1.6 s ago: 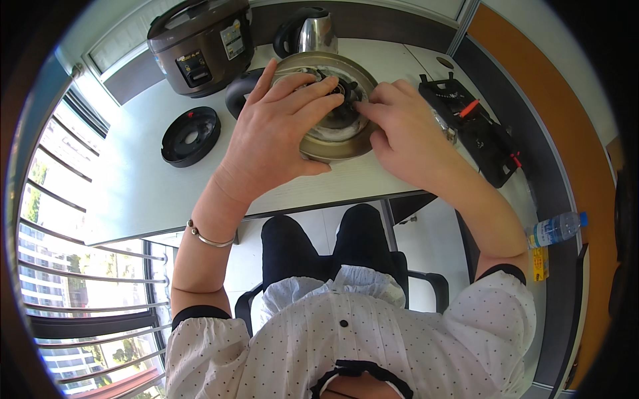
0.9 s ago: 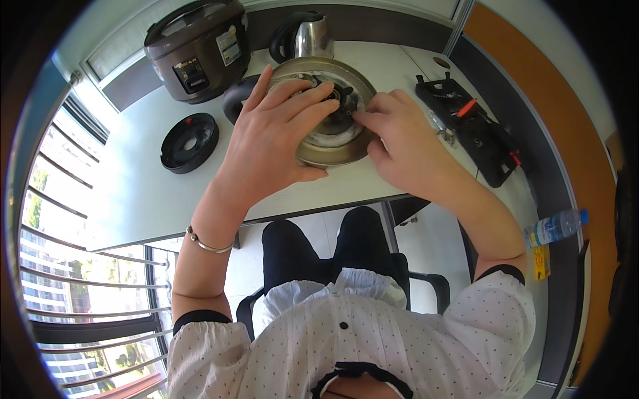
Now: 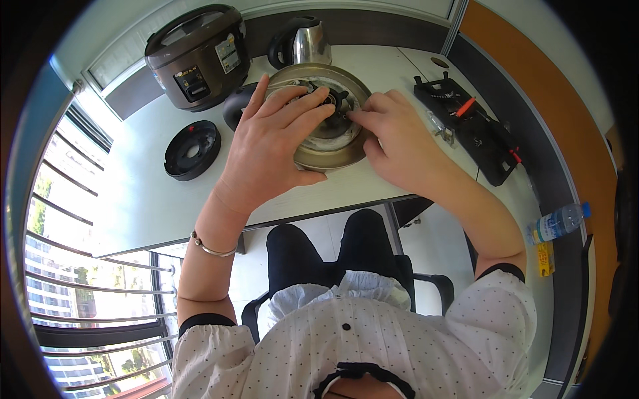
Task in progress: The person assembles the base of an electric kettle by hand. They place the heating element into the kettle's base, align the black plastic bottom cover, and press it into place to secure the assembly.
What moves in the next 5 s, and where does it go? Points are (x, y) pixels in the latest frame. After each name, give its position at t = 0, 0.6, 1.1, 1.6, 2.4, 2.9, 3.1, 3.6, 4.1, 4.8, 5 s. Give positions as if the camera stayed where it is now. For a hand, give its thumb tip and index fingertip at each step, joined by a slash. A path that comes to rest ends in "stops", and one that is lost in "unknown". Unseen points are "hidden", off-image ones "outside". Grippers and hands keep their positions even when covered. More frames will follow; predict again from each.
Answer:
stainless steel electric kettle with black handle: (319, 117) (321, 118) (322, 118) (323, 119) (320, 114) (314, 118) (317, 130) (315, 159) (318, 148) (316, 130) (313, 125)
right hand: (375, 137)/(354, 115) (375, 141)/(356, 119) (370, 140)/(356, 120) (377, 145)/(354, 124) (359, 136)/(355, 106) (363, 143)/(357, 113) (367, 158)/(361, 126) (354, 190)/(364, 152) (351, 175)/(368, 133) (349, 157)/(371, 116) (345, 153)/(369, 113)

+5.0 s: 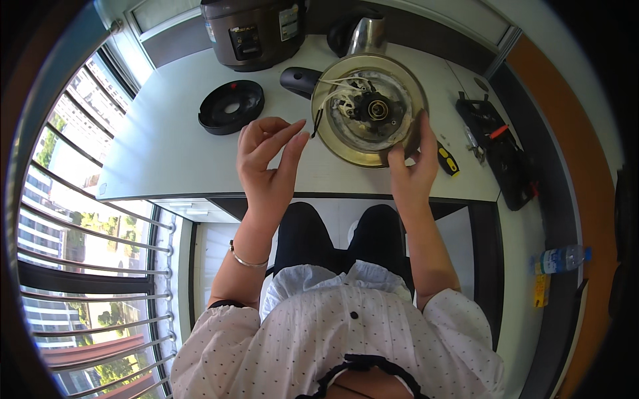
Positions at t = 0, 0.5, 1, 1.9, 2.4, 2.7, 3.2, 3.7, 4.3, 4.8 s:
stainless steel electric kettle with black handle: (368, 110) (364, 110) (365, 110) (370, 113) (372, 113) (373, 113) (336, 113) (344, 125) (377, 128) (381, 127)
left hand: (309, 140)/(303, 124) (344, 137)/(343, 141) (355, 134)/(355, 137) (346, 133)/(310, 97) (357, 132)/(314, 76) (357, 130)/(314, 77) (316, 136)/(267, 96) (328, 153)/(272, 110) (353, 144)/(328, 104) (356, 131)/(342, 101)
right hand: (392, 144)/(422, 113) (387, 146)/(418, 113) (389, 147)/(420, 115) (395, 147)/(424, 118) (400, 147)/(427, 115) (397, 146)/(427, 114) (348, 151)/(395, 110) (340, 165)/(404, 118) (366, 159)/(426, 125) (367, 158)/(426, 125)

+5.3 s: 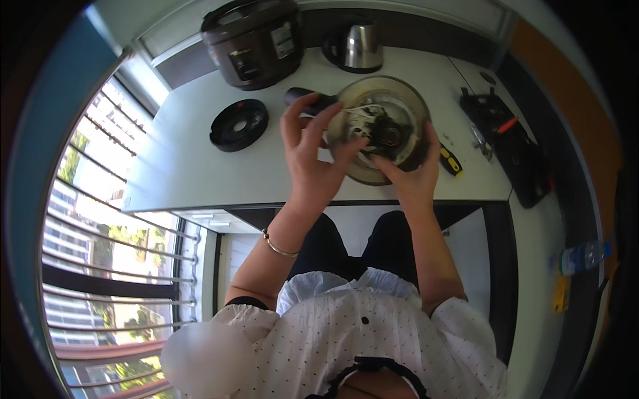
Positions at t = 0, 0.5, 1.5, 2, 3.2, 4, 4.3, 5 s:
stainless steel electric kettle with black handle: (376, 129) (385, 117) (367, 87) (357, 85) (353, 87) (351, 94) (352, 96) (344, 103)
round black plastic bottom cover: (239, 125) (239, 124) (288, 169) (368, 183) (392, 168) (393, 169) (396, 170) (448, 149)
left hand: (359, 142)/(340, 107) (264, 154)/(255, 132) (294, 207)/(288, 197) (377, 233)/(378, 224) (339, 95)/(307, 56) (329, 105)/(297, 69) (329, 109)/(297, 71) (323, 122)/(287, 77)
right hand: (373, 158)/(424, 124) (384, 147)/(432, 115) (382, 88)/(415, 74) (367, 92)/(410, 70) (361, 105)/(399, 70) (391, 225)/(397, 197) (399, 213)/(407, 201) (462, 170)/(481, 162)

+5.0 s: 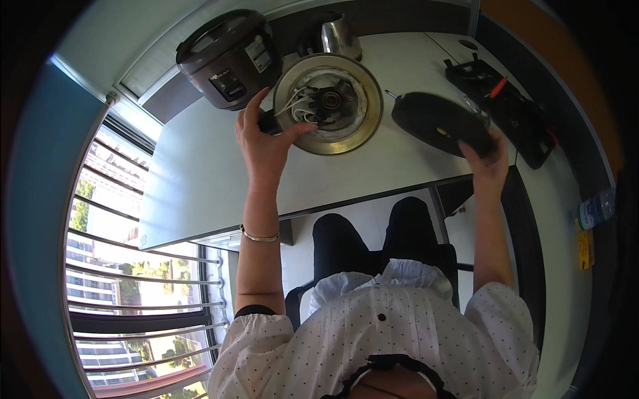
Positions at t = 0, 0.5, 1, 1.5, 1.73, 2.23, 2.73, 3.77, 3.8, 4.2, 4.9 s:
stainless steel electric kettle with black handle: (327, 104) (329, 107) (326, 113) (317, 119) (310, 117) (320, 106) (323, 110) (328, 118) (329, 119) (297, 117) (293, 123)
round black plastic bottom cover: (442, 125) (448, 99) (384, 94) (373, 109) (370, 101) (379, 84) (389, 87) (443, 133) (442, 131) (368, 119) (364, 114)
left hand: (312, 127)/(267, 92) (311, 129)/(273, 94) (316, 138)/(280, 100) (312, 137)/(278, 98) (307, 129)/(274, 92) (297, 122)/(270, 86) (306, 147)/(268, 94) (308, 165)/(265, 107) (309, 164)/(267, 106) (311, 163)/(274, 108) (310, 170)/(276, 109)
right hand: (460, 143)/(477, 130) (476, 114)/(471, 103) (417, 94)/(398, 88) (407, 99)/(387, 95) (408, 98)/(389, 94) (411, 91)/(388, 86) (416, 94)/(396, 90) (466, 96)/(441, 98) (465, 92)/(440, 93) (377, 63)/(369, 63) (352, 63)/(361, 62)

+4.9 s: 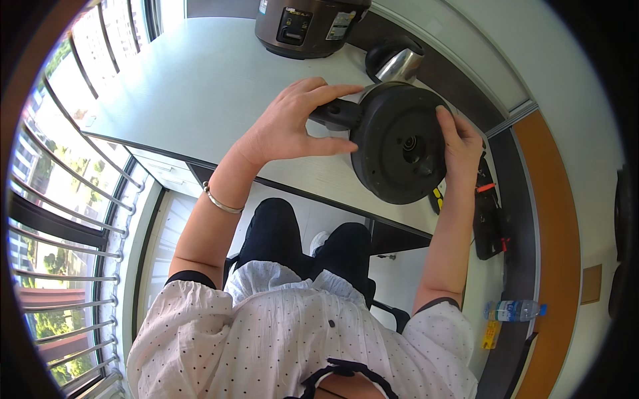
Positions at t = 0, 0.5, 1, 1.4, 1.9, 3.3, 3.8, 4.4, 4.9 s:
stainless steel electric kettle with black handle: (364, 112) (371, 113) (387, 123) (383, 123) (374, 138) (375, 139) (373, 138) (370, 137) (377, 133)
round black plastic bottom cover: (401, 144) (404, 145) (404, 142) (401, 139) (390, 173) (386, 177) (387, 169) (384, 163) (392, 156)
left hand: (347, 161)/(358, 88) (353, 158)/(365, 100) (360, 167)/(361, 97) (359, 165)/(356, 101) (342, 198)/(353, 133) (342, 193)/(346, 136) (326, 124)/(333, 126) (322, 115)/(327, 121) (335, 103)/(336, 111)
right hand: (436, 108)/(433, 108) (428, 104)/(433, 96) (428, 97)/(436, 98) (420, 111)/(442, 95) (408, 165)/(429, 138) (411, 171)/(437, 148) (407, 160)/(433, 135) (412, 146)/(432, 122) (424, 137)/(429, 116)

